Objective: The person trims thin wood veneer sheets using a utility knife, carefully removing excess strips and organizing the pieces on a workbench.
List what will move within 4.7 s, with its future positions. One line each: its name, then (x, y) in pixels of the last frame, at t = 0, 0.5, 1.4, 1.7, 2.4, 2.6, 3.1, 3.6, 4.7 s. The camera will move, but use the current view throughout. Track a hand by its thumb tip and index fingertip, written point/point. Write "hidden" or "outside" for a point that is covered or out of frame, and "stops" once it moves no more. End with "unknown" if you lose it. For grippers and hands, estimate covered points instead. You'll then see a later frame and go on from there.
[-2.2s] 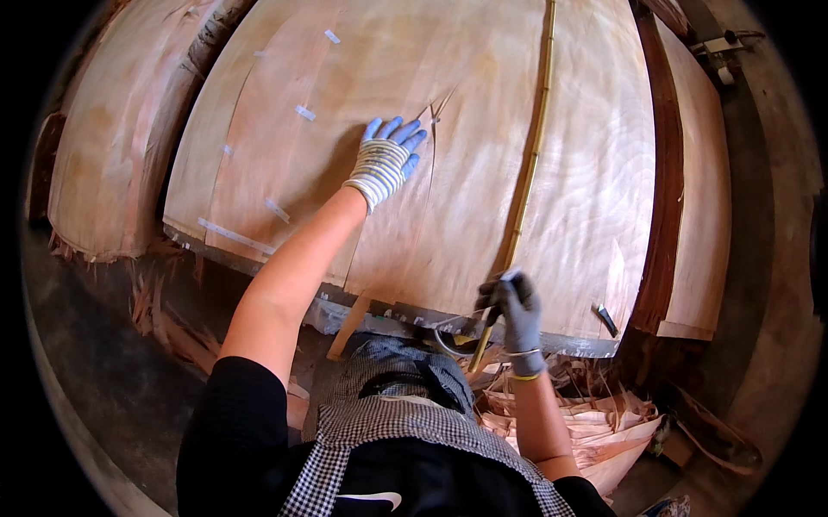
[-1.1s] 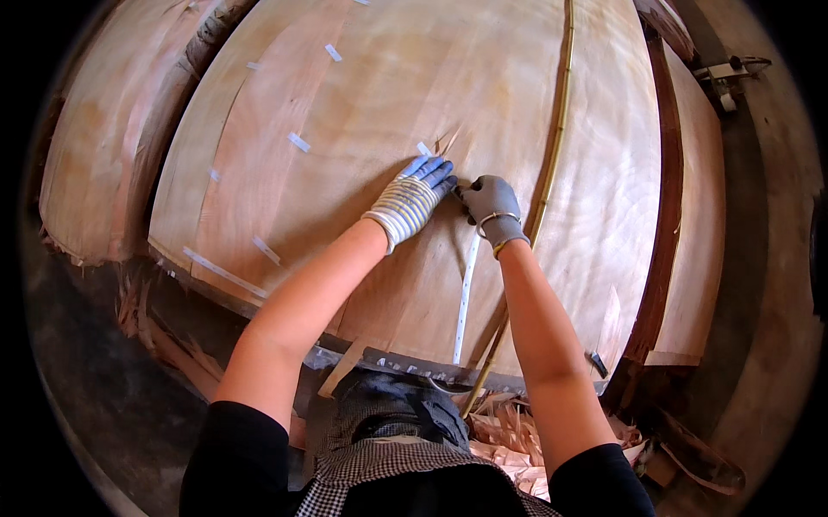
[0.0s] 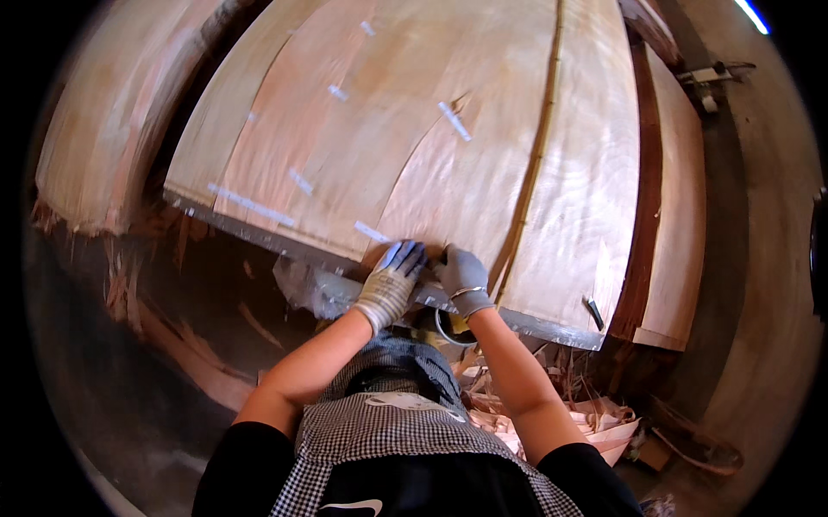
black utility knife: (593, 313) (593, 313) (593, 313) (589, 324) (561, 262) stops
white tape strip: (424, 262) (521, 320) (621, 252) (608, 332) hidden hidden hidden hidden hidden
left hand: (416, 284)/(420, 258) (427, 278)/(440, 252) (589, 260)/(589, 244) (583, 312)/(579, 313) (568, 341)/(576, 314) (569, 334)/(573, 313) (583, 332)/(589, 313) (533, 334)/(533, 315) (449, 125)/(449, 106)
right hand: (436, 264)/(448, 260) (529, 324)/(523, 321) (624, 254)/(619, 256) (617, 329)/(614, 327) (580, 314)/(578, 314) (591, 301)/(590, 298) (597, 315)/(594, 312) (611, 287)/(607, 286) (501, 135)/(512, 139)

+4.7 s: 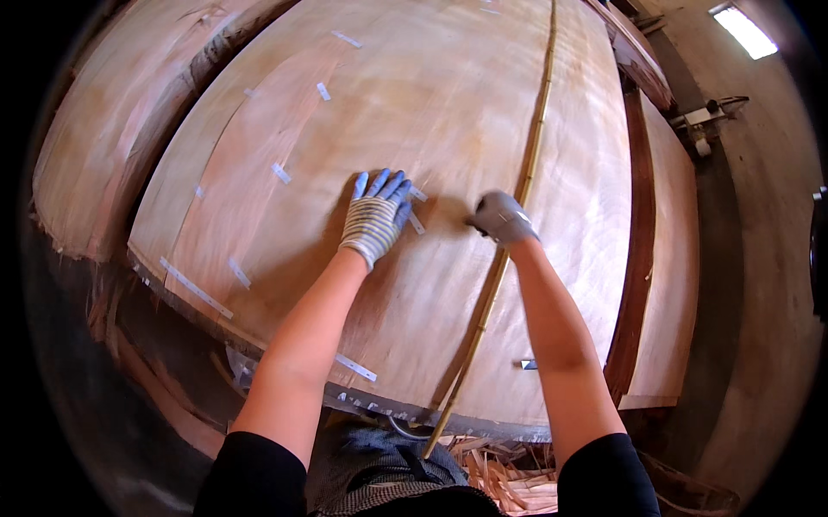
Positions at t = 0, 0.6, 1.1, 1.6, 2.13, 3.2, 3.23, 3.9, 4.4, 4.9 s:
long bamboo pole: (527, 187) (527, 187) (576, 226) (334, 215) (102, 276) (327, 380) (333, 381) (579, 425) (644, 443) hidden
black utility knife: (527, 364) (525, 363) (524, 437) hidden hidden (326, 450) (328, 448) (592, 471) (657, 450) (684, 442)
large veneer sheet with tape patches: (414, 155) (414, 155) (414, 155) (414, 155) (410, 119) (426, 120) (433, 121) (590, 210) (658, 265) (677, 304)
left hand: (404, 207)/(406, 183) (447, 405)/(457, 370) (491, 453)/(500, 429) (277, 390)/(285, 366) (151, 216)/(151, 208) (147, 240)/(159, 240) (158, 243)/(168, 244) (444, 364)/(442, 363) (601, 407)/(592, 406) (637, 408)/(623, 413)
right hand: (468, 215)/(482, 219) (532, 376)/(538, 363) (507, 434)/(503, 427) (338, 425)/(350, 408) (290, 476)/(293, 461) (301, 443)/(301, 448) (306, 442)/(306, 448) (578, 470)/(569, 469) (652, 446)/(650, 443) (677, 438)/(676, 437)

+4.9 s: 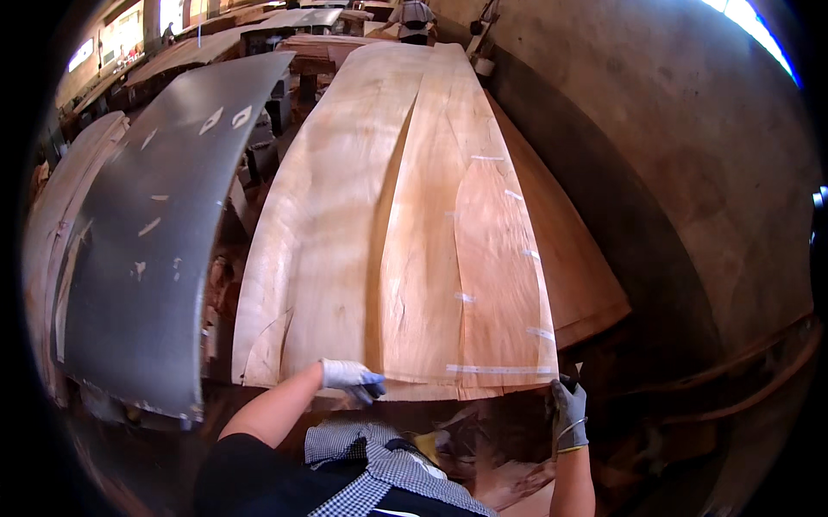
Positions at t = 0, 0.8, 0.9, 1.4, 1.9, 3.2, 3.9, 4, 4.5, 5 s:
long bamboo pole: hidden hidden hidden hidden hidden hidden (593, 351) (592, 358) (578, 331) (606, 326)
black utility knife: (574, 380) (656, 303) (648, 301) (598, 321) (605, 314) (599, 321) hidden hidden hidden hidden
large veneer sheet with tape patches: (401, 213) (490, 213) (482, 213) (455, 232) (467, 236) (467, 301) (464, 294) (465, 291) (474, 264) (486, 258)
small torn veneer scrap: hidden hidden hidden hidden hidden (437, 345) (442, 443) (454, 463) hidden hidden
left hand: (383, 379)/(381, 394) (437, 374)/(435, 375) (444, 367)/(440, 368) (460, 350)/(456, 349) (431, 359)/(429, 357) (436, 365)/(431, 370) (450, 469)/(441, 479) (451, 486)/(438, 491) (529, 352)/(526, 340) (520, 361)/(512, 350)
right hand: (554, 382)/(553, 380) (645, 306)/(644, 307) (636, 305)/(636, 305) (592, 322)/(593, 322) (599, 314)/(600, 314) (595, 323)/(594, 321) (597, 368)/(599, 361) (597, 386)/(599, 383) (574, 332)/(575, 335) (609, 333)/(610, 334)

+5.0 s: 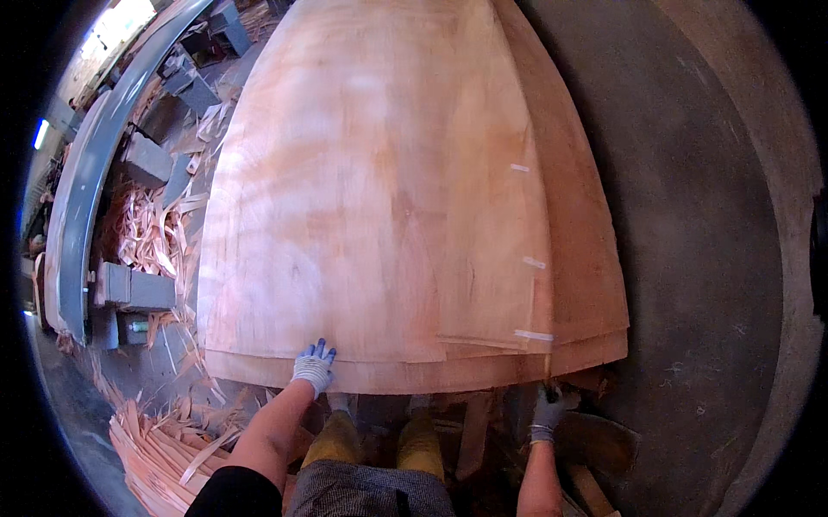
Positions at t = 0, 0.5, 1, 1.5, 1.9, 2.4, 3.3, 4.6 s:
long bamboo pole: (547, 367) (584, 201) (410, 122) (126, 245) (67, 256) (39, 294) hidden hidden
black utility knife: hidden hidden (483, 353) (145, 378) hidden hidden (67, 296) (53, 268)
large veneer sheet with tape patches: (382, 187) (419, 165) (363, 125) (363, 125) (363, 125) (363, 125) hidden hidden
left hand: (330, 373)/(333, 351) (348, 376)/(341, 358) (314, 437)/(307, 421) (135, 404)/(142, 392) (106, 399)/(104, 389) (85, 407)/(86, 403) (64, 388)/(66, 386) unknown
right hand: (541, 386)/(551, 383) (590, 391)/(593, 392) (462, 350)/(467, 359) (136, 375)/(147, 379) unknown

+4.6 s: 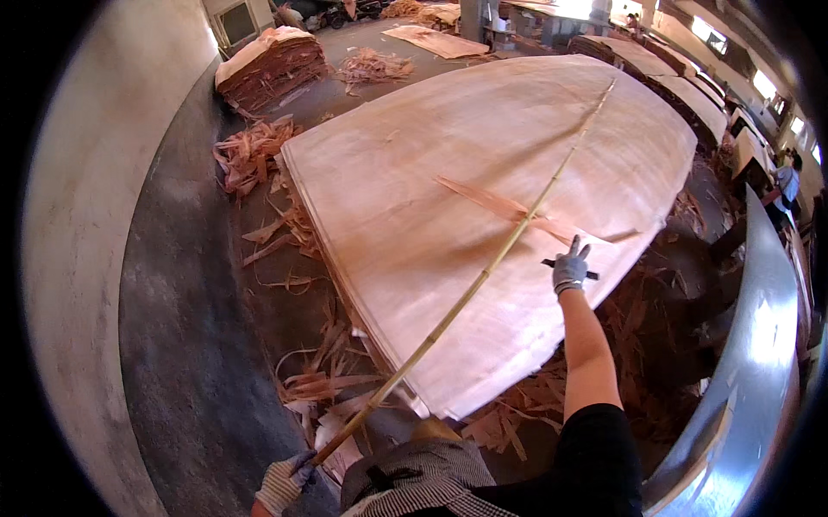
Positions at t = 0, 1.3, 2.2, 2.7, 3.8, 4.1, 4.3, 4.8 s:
long bamboo pole: (498, 258) (463, 212) (463, 212) (355, 310) hidden hidden (332, 380) hidden
black utility knife: (571, 269) (448, 404) (397, 353) hidden (361, 367) (341, 354) (328, 365) outside
large veneer sheet with open splits: (479, 187) (479, 187) (429, 185) (400, 140) (354, 148) (362, 139) (362, 140) (380, 239)
left hand: (311, 466)/(312, 456) (354, 337)/(368, 324) (406, 317)/(406, 317) (340, 195)/(348, 203) (289, 179)/(305, 191) (302, 181)/(307, 186) (292, 178)/(295, 183) (282, 256)/(291, 261)
right hand: (560, 259)/(561, 261) (441, 400)/(445, 401) (404, 338)/(398, 335) (337, 302)/(344, 305) (383, 344)/(379, 353) (373, 325)/(368, 336) (366, 341)/(361, 346) (379, 515)/(372, 515)

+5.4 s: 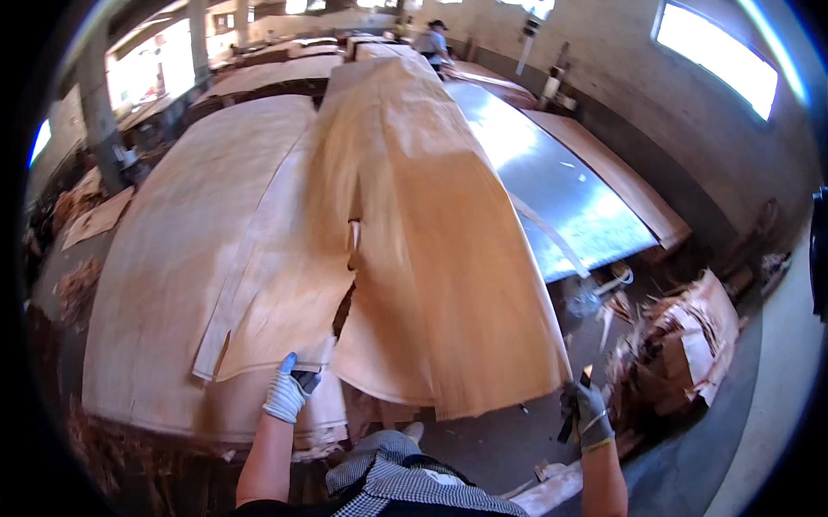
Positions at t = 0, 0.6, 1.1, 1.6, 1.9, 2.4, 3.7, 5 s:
long bamboo pole: hidden hidden hidden hidden hidden hidden (647, 250) (613, 195)
black utility knife: (573, 411) (668, 270) (652, 235) (651, 244) (647, 255) (646, 247) (646, 262) (649, 272)
large veneer sheet with open splits: (395, 233) (524, 184) (534, 177) (539, 193) (545, 189) (537, 192) (555, 192) (559, 196)
long pale veneer offcut: (497, 243) (497, 243) (497, 243) (498, 337) hidden hidden hidden hidden
left hand: (290, 354)/(300, 354) (514, 197)/(515, 198) (578, 264)/(569, 250) (495, 369)/(485, 388) (541, 314)/(525, 311) (547, 275)/(531, 265) (584, 268)/(572, 256) (564, 270)/(546, 263)
right hand: (569, 382)/(570, 389) (658, 250)/(661, 257) (646, 236)/(648, 239) (646, 246)/(648, 249) (644, 255)/(647, 258) (640, 247)/(641, 250) (641, 264)/(643, 266) (642, 271)/(645, 273)

